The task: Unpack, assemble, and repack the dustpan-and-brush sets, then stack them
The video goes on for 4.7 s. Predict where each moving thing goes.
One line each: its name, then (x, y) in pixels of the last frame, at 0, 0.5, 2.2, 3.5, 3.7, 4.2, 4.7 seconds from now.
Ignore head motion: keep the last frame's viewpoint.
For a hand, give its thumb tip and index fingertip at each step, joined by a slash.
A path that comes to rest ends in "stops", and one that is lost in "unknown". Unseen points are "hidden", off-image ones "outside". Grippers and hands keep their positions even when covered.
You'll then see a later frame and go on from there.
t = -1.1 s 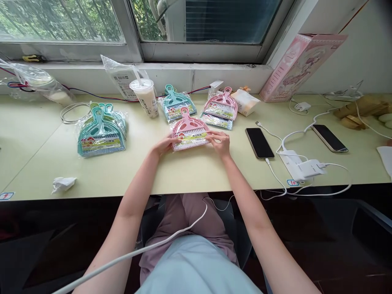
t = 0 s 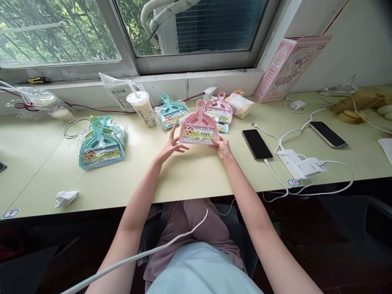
pink dustpan-and-brush set in clear wrapper: (199, 128) (193, 131) (178, 137) (103, 171) (155, 164) (181, 155) (181, 152)
left hand: (185, 145)/(181, 125) (183, 138)/(181, 128) (168, 146)/(168, 142) (89, 183)/(87, 178) (143, 173)/(141, 169) (123, 167)/(120, 163) (112, 154)/(99, 150)
right hand: (210, 137)/(211, 136) (205, 139)/(205, 137) (199, 142)/(195, 140) (193, 148)/(190, 148) (191, 157)/(185, 149) (190, 159)/(193, 140) (190, 158)/(194, 139)

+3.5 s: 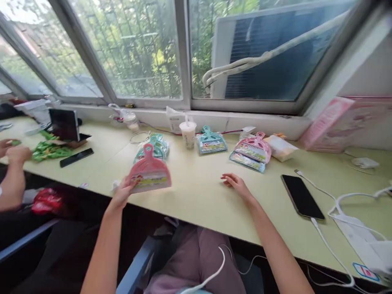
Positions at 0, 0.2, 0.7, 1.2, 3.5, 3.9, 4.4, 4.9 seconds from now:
pink dustpan-and-brush set in clear wrapper: (149, 173) (187, 181) (211, 179) (212, 177) (150, 151) (153, 146) (155, 147) (154, 141)
left hand: (140, 179)/(137, 175) (177, 184)/(175, 181) (161, 175)/(159, 171) (156, 162)/(149, 156) unknown
right hand: (225, 176)/(221, 175) (222, 183)/(216, 174) (221, 186)/(225, 168) (220, 184)/(227, 167) (165, 154)/(165, 143) (166, 151)/(169, 141) (180, 159)/(181, 151) (238, 158)/(248, 150)

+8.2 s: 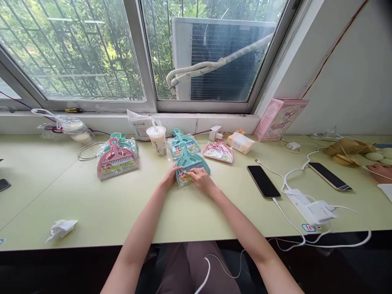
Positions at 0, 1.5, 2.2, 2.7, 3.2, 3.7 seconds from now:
teal dustpan: (192, 165) (187, 159) (190, 161) (196, 166) (199, 165) (226, 151)
teal hand brush: (191, 164) (187, 159) (190, 160) (195, 165) (198, 163) (224, 149)
colorful paper label card: (190, 176) (191, 166) (194, 167) (202, 170) (205, 169) (234, 157)
clear plastic bag: (191, 167) (187, 162) (191, 163) (196, 167) (199, 169) (169, 153)
left hand: (184, 167)/(184, 161) (178, 162)/(177, 156) (181, 164)/(182, 159) (170, 157)/(176, 158) (181, 165)/(181, 171) (150, 161)/(150, 164)
right hand: (190, 178)/(186, 174) (192, 171)/(194, 172) (197, 168)/(199, 166) (204, 167)/(208, 162) (206, 165)/(210, 160) (229, 159)/(235, 161)

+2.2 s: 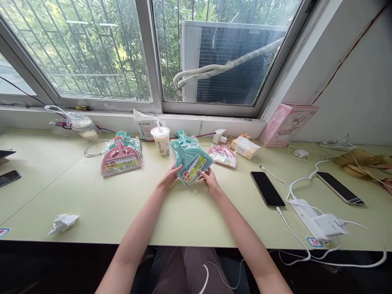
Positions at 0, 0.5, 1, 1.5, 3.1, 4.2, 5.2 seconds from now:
teal dustpan: (193, 163) (198, 168) (201, 167) (228, 154) (202, 181) (195, 171) (195, 179)
teal hand brush: (192, 162) (198, 168) (200, 166) (228, 153) (197, 182) (241, 175) (233, 189)
colorful paper label card: (196, 169) (204, 173) (208, 174) (240, 162) (239, 186) stops
clear plastic bag: (193, 166) (198, 170) (199, 171) (170, 154) (145, 183) stops
left hand: (183, 165)/(185, 161) (172, 158)/(179, 158) (183, 166)/(183, 172) (153, 160)/(153, 164) (193, 168)/(194, 171) (184, 163)/(185, 169) (184, 171)/(185, 171)
right hand: (199, 170)/(201, 168) (207, 170)/(210, 165) (209, 168)/(213, 163) (233, 163)/(238, 166) (194, 172)/(197, 170) (231, 164)/(233, 165) (233, 180)/(232, 177)

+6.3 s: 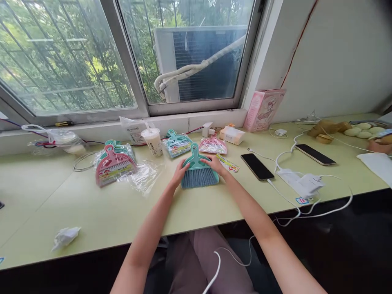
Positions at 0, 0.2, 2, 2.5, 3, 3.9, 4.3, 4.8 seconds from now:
teal dustpan: (198, 171) (197, 173) (184, 159) (184, 159) (187, 160) (189, 162) (192, 157) (193, 157)
teal hand brush: (198, 170) (196, 172) (183, 158) (184, 159) (188, 160) (189, 161) (192, 157) (193, 157)
colorful paper label card: (228, 163) (228, 163) (218, 165) (217, 166) (206, 169) (191, 160) (198, 156) (198, 157)
left hand: (190, 163)/(191, 160) (190, 163)/(192, 162) (173, 157)/(172, 159) (180, 160)/(174, 158) (182, 161)/(177, 156) (184, 161)/(177, 159) (192, 164)/(183, 159) (194, 165)/(183, 159)
right hand: (199, 160)/(198, 160) (198, 161)/(198, 162) (222, 169)/(223, 164) (221, 171)/(220, 166) (208, 172)/(206, 161) (199, 166)/(200, 168) (201, 163)/(203, 167) (202, 162)/(209, 169)

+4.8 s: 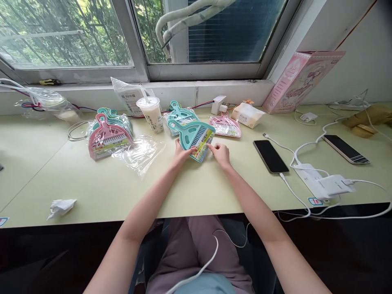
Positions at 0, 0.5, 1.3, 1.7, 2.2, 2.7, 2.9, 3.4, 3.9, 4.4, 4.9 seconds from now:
teal dustpan: (196, 138) (196, 138) (207, 133) (209, 134) (210, 133) (223, 126) (220, 126) (223, 127) (204, 144) (193, 146) (207, 132)
teal hand brush: (196, 137) (196, 137) (206, 132) (209, 133) (209, 131) (223, 124) (220, 125) (222, 126) (203, 145) (192, 145) (206, 131)
colorful paper label card: (203, 144) (204, 143) (213, 138) (216, 139) (217, 137) (229, 132) (226, 132) (229, 133) (214, 145) (198, 147) (212, 139)
clear plastic bag: (141, 153) (141, 153) (141, 153) (145, 155) (190, 163) (188, 151) (184, 121) (178, 132) (176, 135) (177, 129) (187, 120)
left hand: (196, 148)/(184, 139) (197, 147)/(184, 138) (172, 140)/(171, 135) (154, 157)/(149, 145) (193, 170)/(200, 160) (176, 140)/(180, 140) (170, 118)/(171, 117) (173, 142)/(166, 135) (169, 139)/(165, 135) (175, 138)/(174, 133) (196, 143)/(188, 128)
right hand: (207, 144)/(213, 153) (203, 144)/(204, 143) (212, 142)/(214, 140) (215, 142)/(217, 139) (217, 140)/(219, 138) (227, 135)/(230, 134) (226, 135)/(229, 134) (226, 137)/(229, 136) (216, 147)/(215, 144) (199, 149)/(202, 147) (212, 140)/(213, 140)

